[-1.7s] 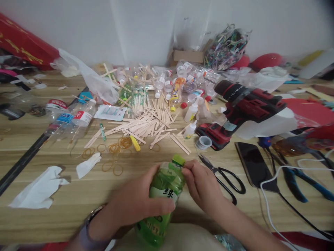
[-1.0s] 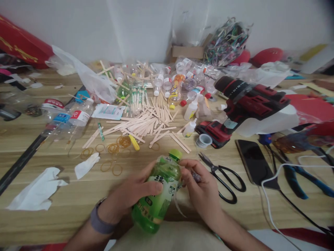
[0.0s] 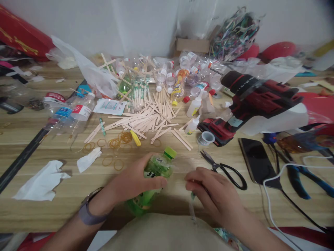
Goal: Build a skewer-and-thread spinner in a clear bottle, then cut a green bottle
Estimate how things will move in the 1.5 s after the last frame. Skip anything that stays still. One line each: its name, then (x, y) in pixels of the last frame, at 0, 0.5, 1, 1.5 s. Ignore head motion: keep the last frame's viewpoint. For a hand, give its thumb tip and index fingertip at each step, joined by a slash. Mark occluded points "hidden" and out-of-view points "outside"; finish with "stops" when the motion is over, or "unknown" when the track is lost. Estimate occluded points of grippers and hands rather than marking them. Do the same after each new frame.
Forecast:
green plastic bottle: (150, 184) (164, 183) (157, 172) (152, 177)
green bottle cap: (170, 153) (184, 172) (155, 137) (144, 140)
green bottle label: (154, 177) (169, 166) (158, 170) (169, 180)
left hand: (167, 179)/(164, 158) (168, 203)/(166, 156) (153, 150)/(164, 161) (152, 163)/(152, 159)
right hand: (186, 180)/(184, 186) (178, 151)/(187, 162) (192, 139)/(199, 158) (185, 163)/(196, 183)

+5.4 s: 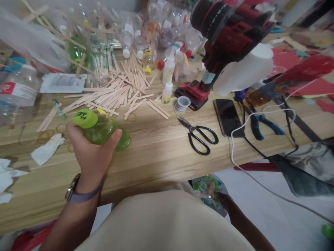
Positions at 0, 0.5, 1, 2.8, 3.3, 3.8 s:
green plastic bottle: (107, 132) (106, 132) (135, 143) (115, 165) (114, 164) (112, 164)
green bottle cap: (85, 119) (93, 118) (150, 135) (138, 143) (135, 144) (138, 140)
left hand: (120, 129)/(94, 121) (123, 131)/(95, 118) (144, 145)/(129, 124) (132, 175)/(134, 150) unknown

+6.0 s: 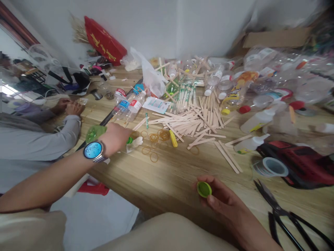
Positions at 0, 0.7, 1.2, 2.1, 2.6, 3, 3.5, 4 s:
green plastic bottle: (104, 135) (113, 137) (137, 141) (205, 177) (204, 179) stops
green bottle cap: (204, 189) (204, 189) (197, 187) hidden hidden hidden hidden hidden
large white tissue: (103, 159) (103, 159) (103, 159) (110, 145) (141, 145) (138, 147) (135, 143) (137, 143)
left hand: (134, 137)/(132, 132) (132, 143)/(135, 138) (148, 150)/(141, 130) (114, 145)/(115, 139) (140, 145)/(141, 148) (136, 147)/(138, 149) (146, 149)/(146, 152) (145, 149)/(145, 155)
right hand: (206, 193)/(197, 182) (206, 192)/(197, 181) (196, 190)/(191, 183) (195, 187)/(200, 178) (194, 189)/(197, 179) (197, 190)/(200, 179) stops

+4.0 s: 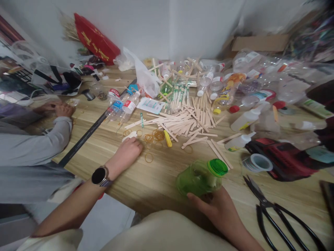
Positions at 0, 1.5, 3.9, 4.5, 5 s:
green plastic bottle: (199, 179) (198, 173) (114, 140) (179, 173) (193, 178)
black scissors: (271, 212) (271, 212) (271, 212) (271, 212) (262, 196)
large white tissue: (131, 144) (130, 154) stops
left hand: (140, 150)/(139, 155) (166, 174)/(165, 157) (114, 144)/(118, 132) (192, 166)/(182, 144) (206, 165)/(196, 148)
right hand: (190, 190)/(192, 178) (188, 182)/(192, 172) (204, 175)/(201, 162) (228, 184)/(227, 170) unknown

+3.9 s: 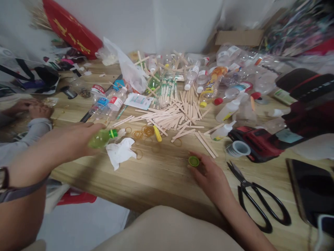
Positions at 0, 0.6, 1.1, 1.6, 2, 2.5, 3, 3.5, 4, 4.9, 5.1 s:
green plastic bottle: (99, 139) (168, 166) (182, 169) (176, 165) (172, 161) (173, 163) (174, 165) (179, 174) (181, 171) (161, 186) (158, 193)
black scissors: (253, 192) (253, 192) (242, 180) (230, 165) (203, 168) (210, 170) (214, 174) (228, 188) (220, 192) (234, 181) (231, 187)
left hand: (99, 143)/(104, 130) (180, 158)/(170, 138) (193, 155)/(184, 141) unknown
right hand: (193, 165)/(189, 153) (213, 171)/(213, 158) unknown

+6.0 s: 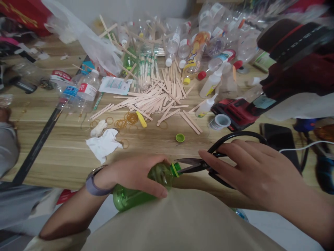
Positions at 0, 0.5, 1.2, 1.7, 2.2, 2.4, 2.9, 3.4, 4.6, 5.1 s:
green plastic bottle: (145, 187) (144, 192) (142, 151) (143, 153) (149, 150) (145, 152) (157, 155) (156, 156) (164, 161) (158, 159)
black scissors: (214, 164) (207, 171) (206, 159) (209, 153) (225, 148) (223, 148) (209, 165) (203, 165) (199, 170) (221, 168)
left hand: (169, 197)/(173, 170) (168, 206)/(177, 172) (160, 155)/(170, 142) (161, 151)/(172, 142) (164, 150)/(169, 133) (164, 144)/(156, 120) (168, 146)/(161, 124) (169, 151)/(163, 126) (176, 168)/(176, 145) (174, 158)/(170, 138)
right hand: (221, 159)/(201, 156) (201, 171)/(194, 159) (198, 161)/(195, 150) (210, 156)/(206, 144) (224, 149)/(207, 144) (212, 148)/(203, 131) (190, 146)/(181, 134) (187, 147)/(178, 134) (193, 149)/(186, 154) (193, 152)/(184, 148)

